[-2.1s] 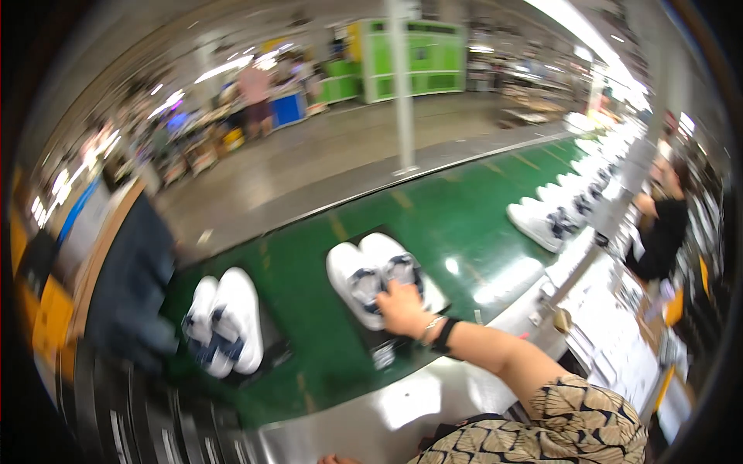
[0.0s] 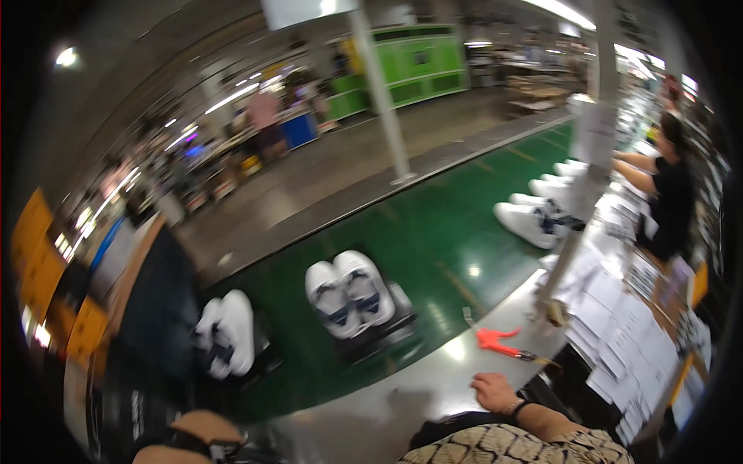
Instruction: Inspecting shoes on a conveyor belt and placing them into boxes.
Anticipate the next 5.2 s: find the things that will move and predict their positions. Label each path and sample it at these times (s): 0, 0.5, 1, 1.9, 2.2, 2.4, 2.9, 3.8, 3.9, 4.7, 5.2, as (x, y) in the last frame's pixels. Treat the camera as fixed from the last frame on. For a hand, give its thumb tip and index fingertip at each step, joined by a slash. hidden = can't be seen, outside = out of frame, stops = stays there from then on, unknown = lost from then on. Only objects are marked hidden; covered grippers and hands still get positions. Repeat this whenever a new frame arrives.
pair of white and navy sneakers: (349, 292) (349, 292) (349, 292) (349, 292) (349, 292) (349, 292) (349, 292) (310, 309) (310, 304) (261, 309) (261, 309)
black Karl Kani shoebox: (367, 321) (367, 321) (367, 321) (367, 321) (367, 321) (367, 321) (367, 321) (323, 321) (324, 316) (262, 347) (262, 347)
black Karl Kani shoebox: (125, 406) (125, 406) (125, 406) (125, 422) (112, 400) (80, 340) (281, 444) (296, 428) (298, 423) (306, 418) (311, 386)
right hand: (479, 392)/(473, 387) (475, 391)/(470, 387) (477, 392)/(472, 387) (477, 387)/(472, 384) (476, 385)/(472, 383) (476, 383)/(473, 381) (465, 378)/(462, 376) (375, 344)/(382, 329) (375, 342)/(382, 328) (341, 355)/(348, 342) (453, 292)/(452, 292)

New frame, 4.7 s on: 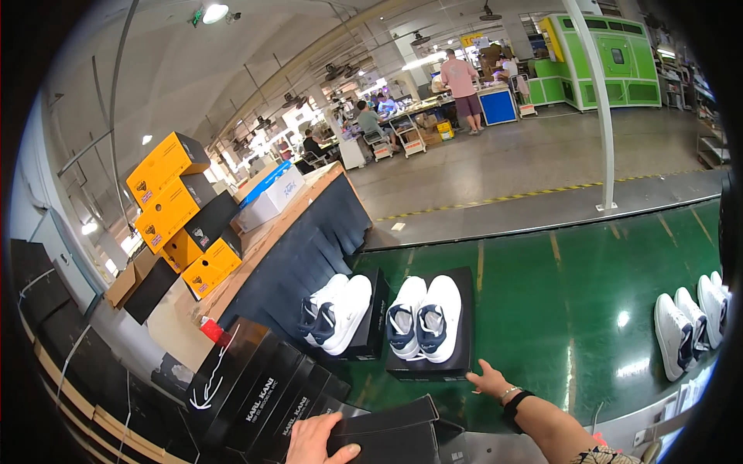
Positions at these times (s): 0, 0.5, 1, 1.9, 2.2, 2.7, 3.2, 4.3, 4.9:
black Karl Kani shoebox: (389, 435) (434, 421) (528, 357) (528, 339) (519, 377) (511, 384) (503, 371) (484, 375) (475, 378)
black and white barcode label: hidden hidden hidden (649, 306) (563, 336) (546, 376) (540, 381) (521, 386) (511, 393)
left hand: (356, 448)/(339, 415) (361, 401)/(361, 381) (487, 329)/(500, 303) (513, 329)/(513, 305) (531, 377)/(528, 353) (524, 394)/(512, 391) (521, 392)/(508, 388) (501, 372)/(499, 364) (506, 378)/(499, 339)
right hand: (467, 377)/(482, 363) (600, 372)/(599, 369) (661, 358)/(666, 360) (656, 302)/(661, 294) (588, 367)/(599, 318) (569, 382)/(595, 342) (559, 380)/(568, 366) (534, 391)/(569, 357) (539, 390)/(552, 373)

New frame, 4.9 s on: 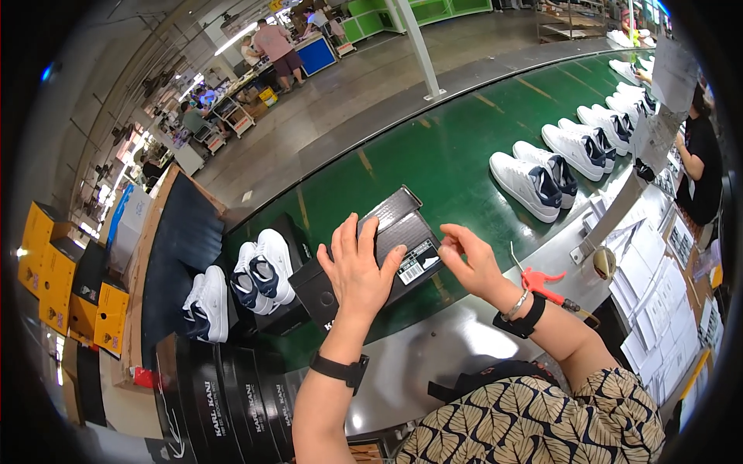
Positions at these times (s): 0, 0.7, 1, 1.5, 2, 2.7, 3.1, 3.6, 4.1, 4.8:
black Karl Kani shoebox: (369, 262) (388, 283) (396, 307) (331, 247) (329, 275) stops
black and white barcode label: (417, 262) (433, 311) hidden hidden hidden hidden hidden hidden hidden hidden
pair of white and navy sneakers: (532, 181) (532, 181) (532, 181) (525, 188) (489, 201) (274, 260) stops
black Karl Kani shoebox: (193, 399) (193, 399) (193, 399) (193, 399) (193, 399) (189, 408) (190, 371) (281, 203) (442, 209) (438, 196)
left hand: (403, 252)/(371, 219) (417, 315)/(395, 266) (448, 371)/(455, 351) (382, 312)/(364, 301) (316, 374)/(300, 372) outside (207, 437)/(183, 447) (213, 354)/(166, 351) (358, 248)/(330, 207) (421, 182)/(402, 158)
right hand: (443, 248)/(446, 227) (449, 297)/(453, 278) (496, 279)/(493, 268) (562, 211)/(546, 198) (504, 206)/(490, 194) (372, 273)/(353, 263) (488, 252)/(487, 246) (620, 446)/(603, 419) (694, 366)/(659, 343) (540, 286)/(534, 283)

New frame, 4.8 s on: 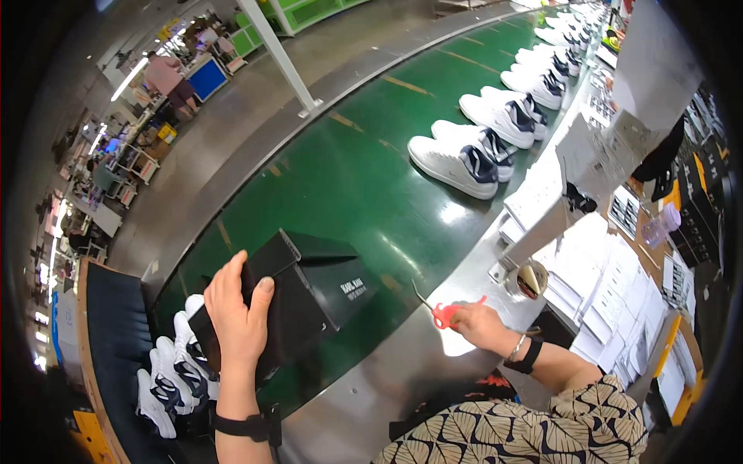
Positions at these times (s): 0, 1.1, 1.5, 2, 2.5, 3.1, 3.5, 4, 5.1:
black Karl Kani shoebox: (284, 304) (272, 328) (263, 331) (252, 331) (253, 282) (256, 291) (254, 296) hidden (242, 313)
small dark thread snips: (528, 280) (531, 281) (511, 294) (453, 177) (436, 153) (429, 158) (428, 160) (431, 149) (424, 160)
left hand: (267, 282)/(241, 255) (280, 293)/(250, 268) (276, 294)/(248, 269) (269, 301)/(242, 275) (250, 290)/(230, 265) (238, 301)/(222, 274) (239, 307)/(221, 280) unknown
right hand: (456, 320)/(450, 317) (548, 290)/(542, 273) (513, 304)/(511, 296) (449, 179)/(455, 185) (439, 152)/(449, 154) (434, 158)/(442, 160) (432, 162)/(440, 161) (435, 147)/(443, 151) (427, 159)/(435, 159)

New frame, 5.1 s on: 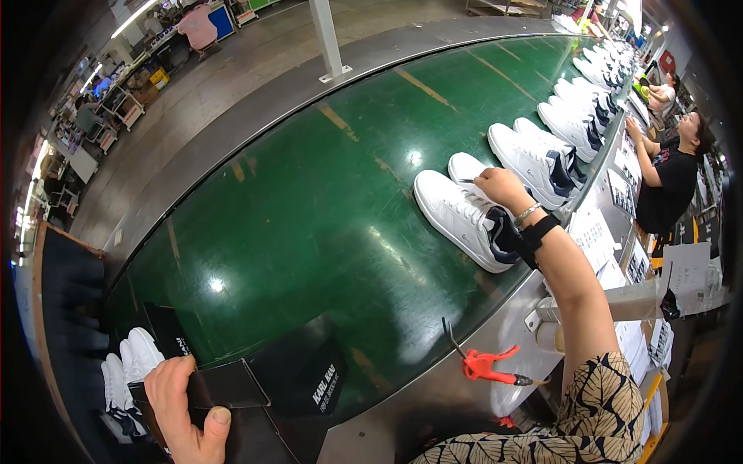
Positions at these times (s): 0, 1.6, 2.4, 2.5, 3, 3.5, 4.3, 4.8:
black Karl Kani shoebox: (246, 394) (234, 407) (222, 410) (222, 411) (228, 421) (237, 419) (276, 433) (277, 456)
small dark thread snips: (471, 181) (456, 193) (453, 179) (460, 176) (509, 312) (533, 334) stops
black and white barcode label: hidden hidden hidden hidden (517, 240) (517, 240) (450, 347) outside
left hand: (224, 405)/(190, 361) (210, 423)/(171, 377) (194, 426)/(158, 381) (194, 425)/(159, 380) (196, 425)/(162, 386) (201, 434)/(165, 401) (328, 452)/(267, 414) outside
right hand: (476, 181)/(481, 181) (462, 189)/(467, 192) (459, 184)/(464, 187) (470, 181)/(474, 182) (513, 312)/(514, 304) (517, 287)/(523, 276) (478, 319)/(478, 306) (373, 453)/(390, 432)

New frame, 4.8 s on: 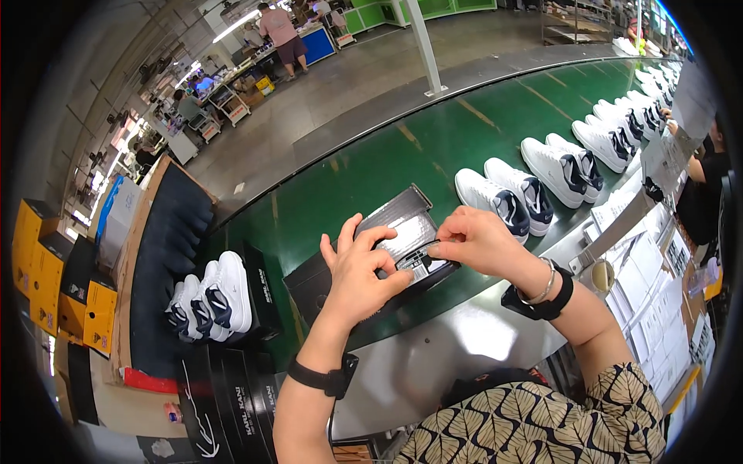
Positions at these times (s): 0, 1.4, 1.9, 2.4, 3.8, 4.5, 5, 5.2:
black Karl Kani shoebox: (369, 261) (353, 290) (362, 308) (383, 295) (308, 282) stops
black and white barcode label: (420, 262) (407, 289) (409, 315) hidden hidden hidden hidden hidden
pair of white and navy sneakers: (503, 201) (503, 201) (503, 201) (503, 201) (297, 262) (308, 243) stops
black Karl Kani shoebox: (226, 404) (226, 404) (226, 404) (226, 404) (211, 411) (178, 297) (387, 220) (405, 231)
left hand: (407, 279)/(388, 283) (408, 310)/(385, 251) (398, 305)/(376, 268) (422, 358)/(436, 346) outside (185, 427)/(157, 434) (315, 203)/(290, 187) (366, 159)/(346, 140)
right hand: (434, 252)/(447, 248) (428, 273)/(432, 246) (411, 291)/(428, 238) (511, 277)/(505, 258) (329, 283)/(318, 276) (484, 284)/(476, 282) (552, 227)/(547, 227) (556, 211)/(545, 216)

